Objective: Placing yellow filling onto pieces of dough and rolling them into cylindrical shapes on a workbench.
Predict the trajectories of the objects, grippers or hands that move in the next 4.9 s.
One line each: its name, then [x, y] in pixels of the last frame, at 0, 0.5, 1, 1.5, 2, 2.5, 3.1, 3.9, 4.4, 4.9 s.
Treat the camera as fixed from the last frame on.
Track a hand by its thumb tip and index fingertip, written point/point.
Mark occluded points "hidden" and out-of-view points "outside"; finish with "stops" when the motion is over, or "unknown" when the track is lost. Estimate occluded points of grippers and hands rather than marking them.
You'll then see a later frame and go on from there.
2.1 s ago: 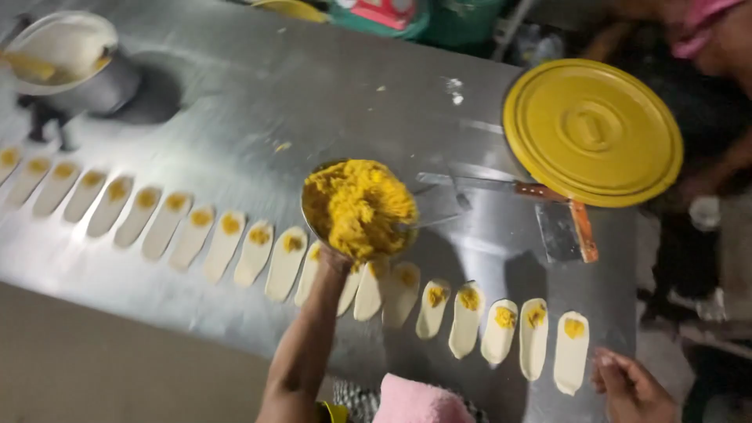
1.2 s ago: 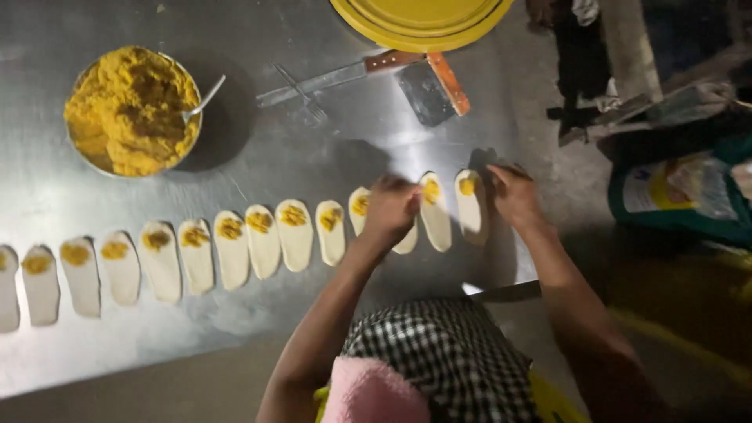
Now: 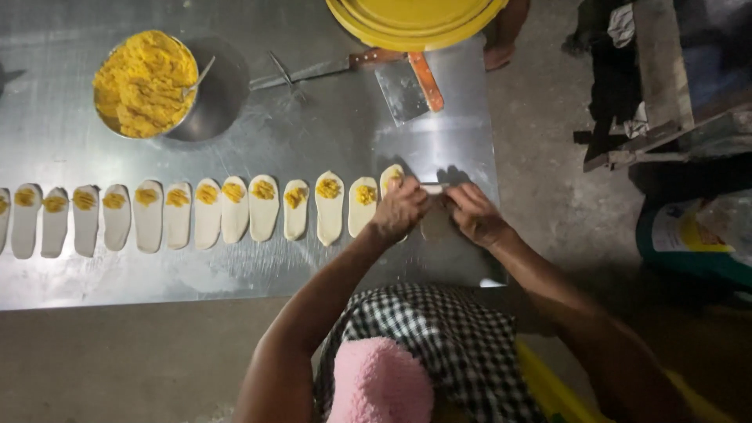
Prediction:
dough piece with yellow filling: [434, 200] [415, 206] [408, 176] [398, 183] [391, 185] [386, 183] [379, 186] [372, 170] [373, 217] [392, 187]
left hand: [426, 206]/[429, 204] [404, 192]/[398, 185] [411, 194]/[409, 184] [317, 236]/[318, 225] [222, 238]/[220, 233] [220, 236]/[218, 231] [219, 237]/[215, 230] [213, 233]/[213, 225] [222, 241]/[222, 234] [249, 250]/[246, 242]
right hand: [450, 220]/[446, 207] [423, 192]/[430, 183] [414, 192]/[419, 180] [377, 124]/[384, 118] [365, 130]/[378, 134] [360, 133]/[379, 147] [355, 141]/[372, 152] [353, 141]/[364, 148] [356, 208]/[383, 183] [382, 141]/[413, 111]

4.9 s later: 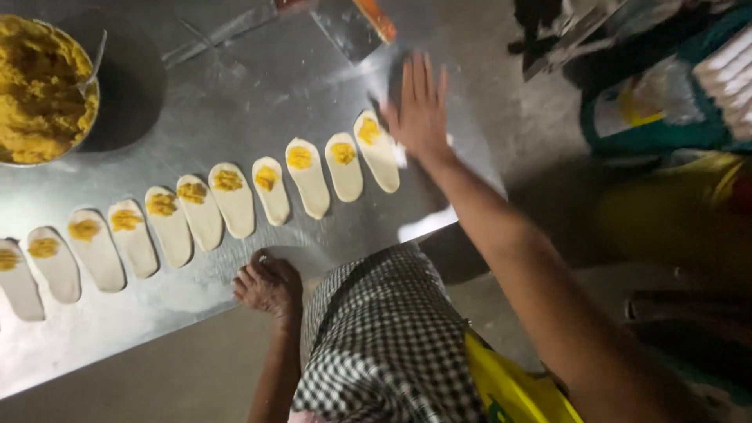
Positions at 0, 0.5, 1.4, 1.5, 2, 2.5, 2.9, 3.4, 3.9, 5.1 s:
dough piece with yellow filling: [409, 153] [428, 195] [453, 112] stops
dough piece with yellow filling: [377, 152] [377, 152] [377, 152] [377, 152] [382, 168] [384, 179] [386, 179] [385, 167] [386, 169] [377, 161]
left hand: [266, 259]/[262, 252] [266, 258]/[260, 252] [322, 172]/[323, 162] [348, 143]/[350, 133] [364, 133]/[362, 132] [368, 170]/[357, 156] [378, 163]/[365, 159] [397, 188]/[389, 169] [265, 239]/[261, 237] [201, 260]/[195, 261]
right hand: [383, 104]/[411, 64] [437, 202]/[432, 183] [395, 117]/[378, 107] [390, 117]/[375, 110] [392, 122]/[383, 117] [410, 166]/[399, 157] [388, 160]/[395, 154] [400, 187]/[399, 178] [354, 117]/[361, 106] [336, 123]/[363, 135]

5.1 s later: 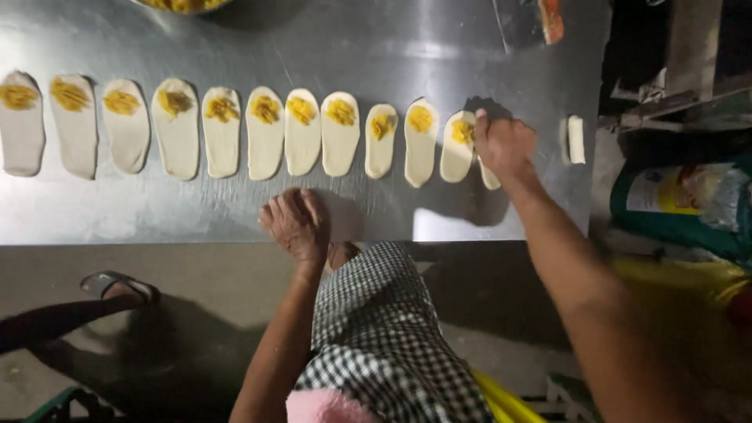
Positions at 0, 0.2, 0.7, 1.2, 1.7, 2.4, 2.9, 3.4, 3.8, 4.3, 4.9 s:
dough piece with yellow filling: [490, 167] [492, 160] [504, 164] [490, 224] [509, 160] [593, 152] [641, 145] stops
dough piece with yellow filling: [458, 147] [458, 147] [458, 147] [458, 147] [458, 147] [458, 147] [489, 172] [495, 172] [501, 173] [494, 156] [509, 151]
left hand: [307, 193]/[297, 192] [306, 190]/[296, 190] [310, 189]/[300, 188] [307, 193]/[298, 192] [312, 197]/[301, 195] [332, 194]/[323, 196] [502, 141]/[502, 136] [505, 146]/[515, 136] [495, 172]/[496, 160] [508, 154]/[495, 155] [439, 198]/[441, 188]
right hand: [477, 116]/[490, 138] [484, 113]/[486, 126] [490, 125]/[493, 134] [453, 245]/[483, 212] [478, 124]/[526, 87] [586, 156]/[608, 148] [544, 146]/[539, 138] [538, 150]/[538, 147] [548, 179]/[548, 166] [521, 167]/[530, 155] [531, 100]/[540, 93]

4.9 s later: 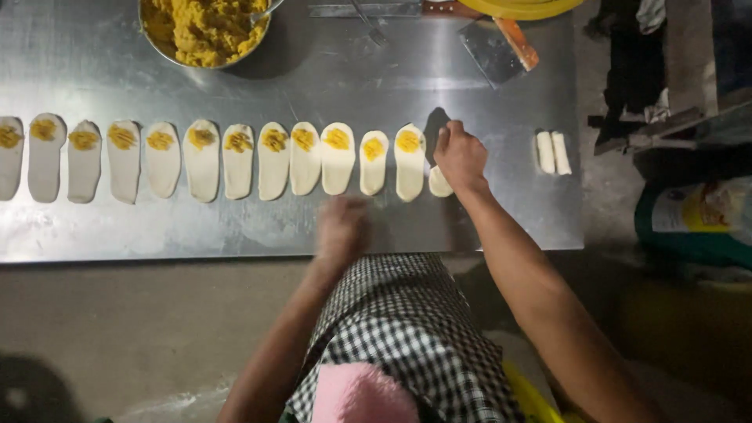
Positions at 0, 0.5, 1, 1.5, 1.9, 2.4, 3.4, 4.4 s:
dough piece with yellow filling: [441, 176] [458, 182] [455, 174] [452, 185] [452, 181] [434, 229] [522, 180] [578, 165]
dough piece with yellow filling: [409, 162] [409, 162] [409, 162] [409, 162] [409, 162] [409, 162] [409, 162] [465, 180]
left hand: [362, 220]/[363, 211] [269, 223]/[263, 213] [266, 221]/[258, 212] [263, 218]/[256, 210] [259, 216]/[256, 208] [259, 218]/[258, 213] [259, 221]/[259, 217] [452, 145]/[456, 140]
right hand: [441, 130]/[448, 124] [445, 134]/[456, 132] [441, 134]/[451, 153] [435, 144]/[449, 162] [429, 143]/[438, 147] [398, 243]/[429, 216] [523, 188]/[532, 186] [485, 144]/[475, 139]

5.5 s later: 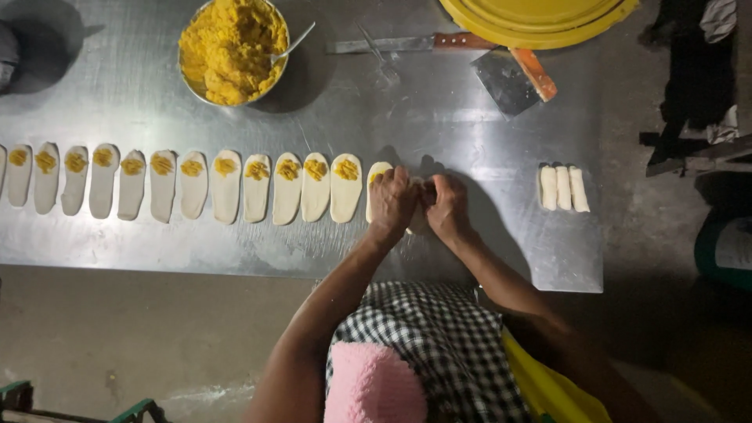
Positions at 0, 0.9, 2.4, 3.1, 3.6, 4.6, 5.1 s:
dough piece with yellow filling: [418, 200] [375, 192] [402, 192] [397, 200] [391, 202] [486, 171] [504, 163]
dough piece with yellow filling: [376, 186] [376, 186] [376, 186] [376, 186] [376, 186] [376, 186] [364, 196]
left hand: [418, 188]/[406, 185] [285, 226]/[285, 219] [241, 223]/[235, 223] [236, 220]/[230, 221] [228, 223]/[224, 222] [217, 228]/[214, 223] [331, 162]/[343, 157]
right hand: [424, 191]/[430, 186] [364, 145]/[370, 137] [381, 152]/[396, 166] [378, 179]/[390, 180] [366, 178]/[397, 146] [488, 174]/[500, 171] [374, 171]/[355, 152]

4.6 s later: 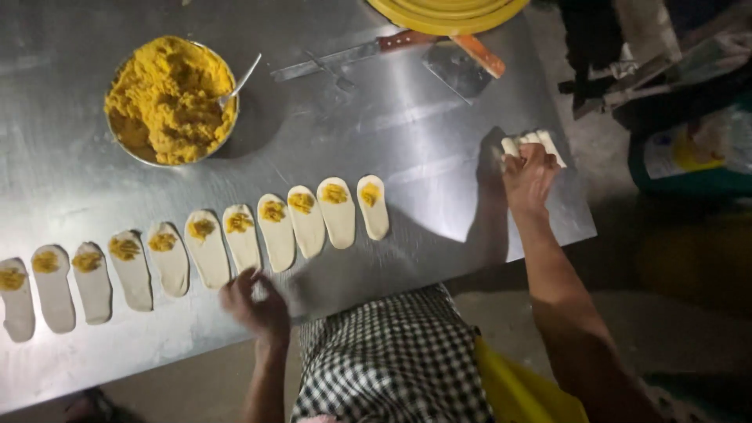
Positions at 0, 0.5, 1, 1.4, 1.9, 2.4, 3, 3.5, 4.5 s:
dough piece with yellow filling: [511, 150] [534, 136] stops
dough piece with yellow filling: [372, 207] [385, 199] [400, 192] [429, 206] [441, 188] [396, 194] [379, 181] [368, 179] [380, 183]
left hand: [259, 275]/[255, 270] [361, 176]/[372, 169] [381, 218]/[384, 208] [408, 204]/[400, 186] [421, 201]/[415, 190] [407, 233]/[393, 200] [249, 271]/[240, 265] [258, 257]/[251, 255] [259, 255]/[250, 253]
right hand: [512, 153]/[524, 148] [406, 175]/[383, 161] [412, 218]/[408, 203] [424, 195]/[421, 183] [431, 200]/[429, 187] [411, 210]/[407, 203] [389, 140]/[396, 137] [384, 125]/[394, 123] [385, 150]/[395, 156]

